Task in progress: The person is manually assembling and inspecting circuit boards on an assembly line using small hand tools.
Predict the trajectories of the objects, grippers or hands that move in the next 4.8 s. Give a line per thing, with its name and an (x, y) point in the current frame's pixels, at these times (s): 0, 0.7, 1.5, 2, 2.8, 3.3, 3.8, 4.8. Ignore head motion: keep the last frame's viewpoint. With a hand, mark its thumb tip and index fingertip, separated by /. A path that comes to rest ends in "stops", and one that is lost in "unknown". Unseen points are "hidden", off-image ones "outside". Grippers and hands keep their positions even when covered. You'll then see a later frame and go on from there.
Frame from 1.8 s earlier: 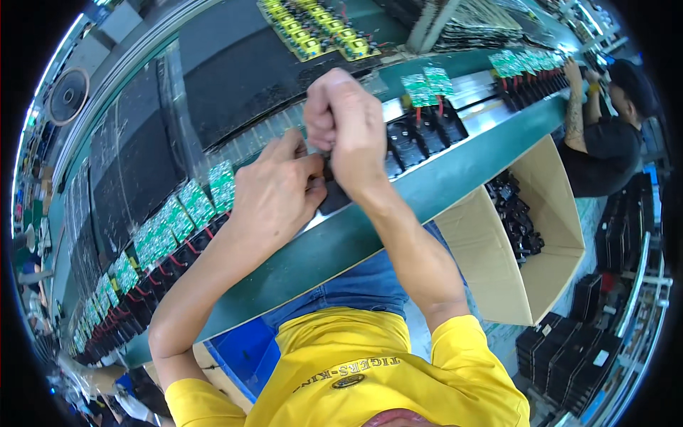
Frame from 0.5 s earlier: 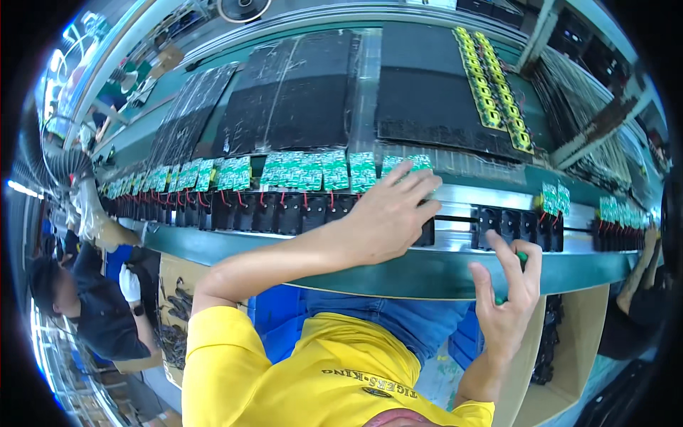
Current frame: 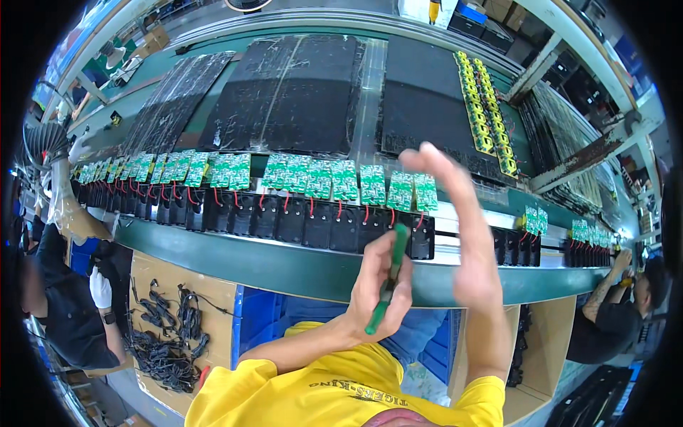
green-handled cutting pliers: (388, 282) (401, 305) (408, 316) (356, 308) (420, 300) (520, 323) (586, 255) (554, 258)
small wired circuit board: (426, 193) (384, 189) (396, 185) (335, 178) (257, 172) stops
black plastic housing: (422, 239) (404, 241) (407, 250) (373, 239) (322, 223) stops
row of circuit boards in black housings: (336, 203) (317, 203) (315, 203) (252, 194) (270, 191) (270, 191) (242, 185) (185, 184)
batch of circuit boards in black housings: (582, 241) (582, 241) (582, 241) (582, 241) (582, 241) (582, 241) (576, 240) (554, 236)
left hand: (414, 287)/(405, 231) (409, 308)/(423, 276) (414, 319)/(431, 292) (370, 311)/(377, 278) (434, 308)/(437, 253) (409, 250)/(429, 220) (313, 212)/(334, 178) (295, 188)/(316, 155)
right hand: (404, 287)/(412, 155) (361, 216)/(366, 159) (360, 198)/(374, 154) (232, 183)/(249, 149) (391, 368)/(466, 254) (524, 320)/(527, 302) (584, 247)/(589, 248) (549, 254)/(559, 245)

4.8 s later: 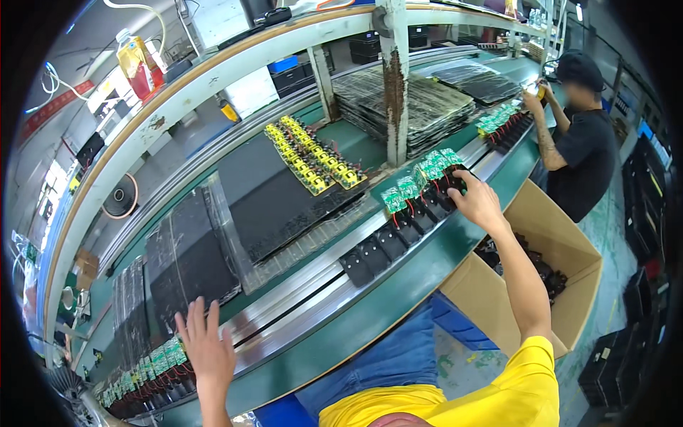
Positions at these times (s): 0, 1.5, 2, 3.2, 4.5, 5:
green-handled cutting pliers: (462, 189) (365, 270) (353, 288) hidden (336, 322) (320, 302)
small wired circuit board: hidden (321, 304) (270, 315) (263, 309) (264, 310) (268, 316)
batch of circuit boards in black housings: (445, 175) (406, 205) stops
left hand: (222, 333)/(214, 305) (332, 310)/(328, 281) (296, 305)/(298, 301) (276, 309)/(272, 309) (275, 310)/(272, 311) (279, 315)/(281, 312)
right hand: (454, 192)/(457, 174) (324, 280)/(322, 273) (313, 301)/(311, 291) unknown

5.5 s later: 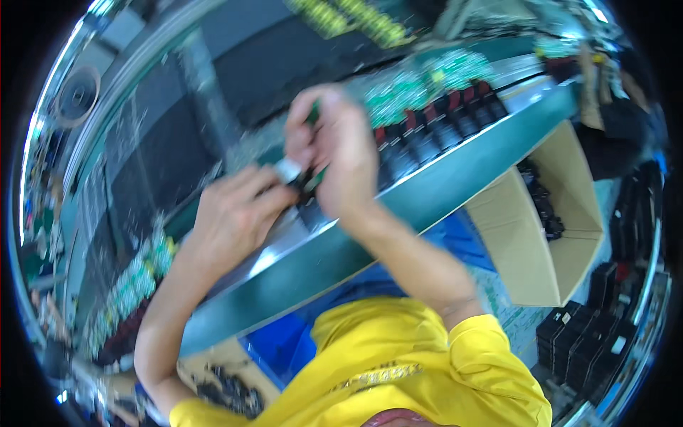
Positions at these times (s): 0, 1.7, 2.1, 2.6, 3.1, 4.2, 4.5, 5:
green-handled cutting pliers: (312, 155) (366, 214) (345, 212) (346, 156) hidden (355, 218) (387, 214) (389, 225)
small wired circuit board: hidden (284, 202) (294, 202) hidden hidden (272, 145) (194, 234) hidden
black plastic housing: (314, 211) (314, 211) (314, 211) (314, 211) (314, 211) (303, 218) (212, 276) (204, 273)
left hand: (281, 202)/(290, 198) (296, 194)/(295, 194) (302, 196)/(300, 194) (302, 195)/(298, 197) (300, 204)/(297, 197) (296, 184)/(306, 163) (212, 255)/(214, 242) (266, 116)/(275, 90)
right hand: (325, 96)/(291, 120) (342, 218)/(340, 208) (337, 217)/(335, 200) (363, 90)/(313, 117) (293, 113)/(276, 130) (338, 223)/(330, 210) (351, 225)/(341, 206) (353, 238)/(350, 217)

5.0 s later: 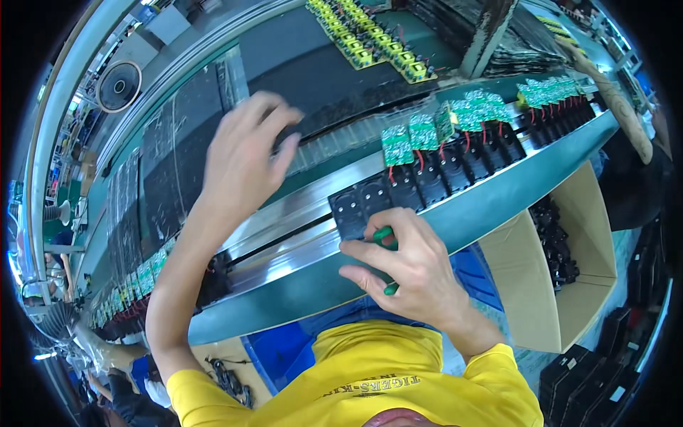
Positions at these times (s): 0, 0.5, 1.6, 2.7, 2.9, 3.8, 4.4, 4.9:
green-handled cutting pliers: (386, 257) (431, 245) (531, 124) (451, 200) (435, 214) (436, 208) (448, 230) (399, 243)
small wired circuit board: hidden (367, 60) (336, 208) (372, 209) (378, 214) (343, 254) (306, 225) (299, 196)
left hand: (285, 143)/(294, 119) (361, 68)/(356, 54) (330, 230)/(356, 176) (390, 234)/(380, 131) (400, 238)/(389, 118) (359, 268)/(375, 230) (341, 209)/(338, 215) (320, 203)/(314, 201)
right hand: (352, 265)/(351, 246) (394, 251)/(398, 232) (490, 101)/(480, 97) (468, 122)/(460, 72) (394, 250)/(378, 209) (365, 263)/(380, 242) (379, 247)/(384, 220) (371, 237)/(370, 224)

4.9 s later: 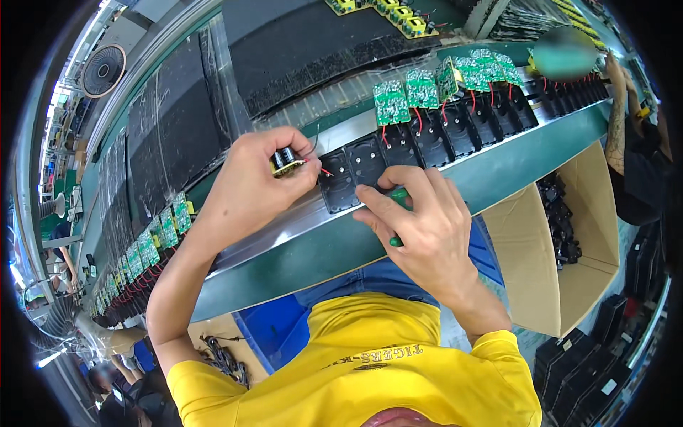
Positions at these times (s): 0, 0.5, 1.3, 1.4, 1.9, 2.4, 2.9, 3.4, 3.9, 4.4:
green-handled cutting pliers: (398, 215) (391, 214) (394, 212) (392, 212) (405, 169) (342, 134) (379, 133) (397, 202) (391, 202) (390, 199)
small wired circuit board: (286, 161) (288, 164) (297, 165) (300, 165) (284, 178) (293, 183) (294, 178) (301, 178) (305, 174) (309, 169)
left hand: (309, 168)/(303, 166) (305, 172)/(304, 168) (308, 174)/(307, 168) (312, 173)/(311, 167) (306, 182)/(307, 176) (308, 178)/(312, 174) (309, 177)/(309, 171) (318, 178)/(315, 175) (318, 176)/(316, 173) (322, 170)/(317, 169)
right hand: (367, 206)/(366, 192) (364, 206)/(361, 194) (364, 206)/(360, 195) (364, 206)/(361, 196) (408, 119)/(370, 106) (359, 80)/(328, 98) (330, 118)/(330, 81) (367, 202)/(369, 185) stops

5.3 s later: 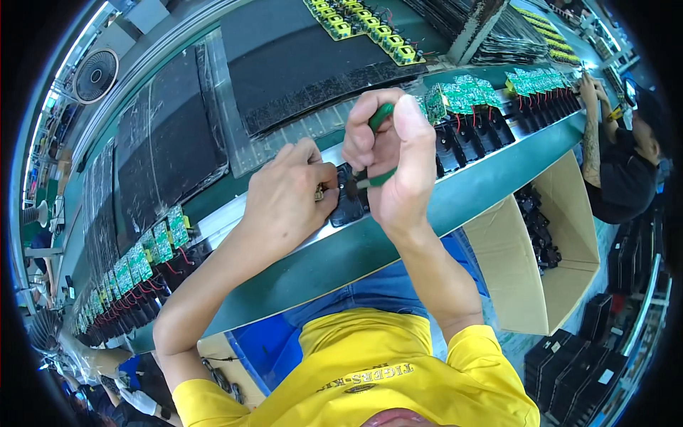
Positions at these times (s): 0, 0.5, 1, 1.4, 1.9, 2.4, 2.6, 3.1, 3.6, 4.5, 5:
green-handled cutting pliers: (370, 158) (349, 152) (362, 217) (364, 231) (391, 234) (448, 235) (448, 230) (520, 214) (484, 196) (408, 213) (409, 215)
small wired circuit board: (319, 193) (306, 196) (300, 181) (290, 145) (196, 231) hidden hidden hidden (186, 220) stops
small wired circuit board: (404, 54) (404, 54) (404, 54) (404, 54) (404, 54) (410, 60) (411, 61) (449, 108) (399, 214) (313, 168) (317, 166)
black plastic housing: (347, 200) (347, 200) (347, 200) (333, 216) (228, 266) (240, 269) (246, 271) (269, 277) hidden hidden hidden
left hand: (325, 192)/(322, 194) (324, 196)/(323, 187) (313, 190)/(325, 166) (305, 197)/(320, 175) (207, 250)/(221, 226) (411, 63)/(410, 48) (406, 69)/(404, 59) (441, 127)/(458, 98) (414, 240)/(426, 212) (338, 174)/(327, 174) (336, 173)/(326, 172)
right hand: (390, 102)/(346, 114) (330, 117)/(312, 130) (353, 217)/(351, 207) (351, 227)/(352, 214) (359, 232)/(360, 214) (407, 234)/(411, 218) (415, 228)/(422, 211) (472, 181)/(493, 146) (425, 211)/(428, 197) (382, 210)/(383, 194) (382, 210)/(383, 197)

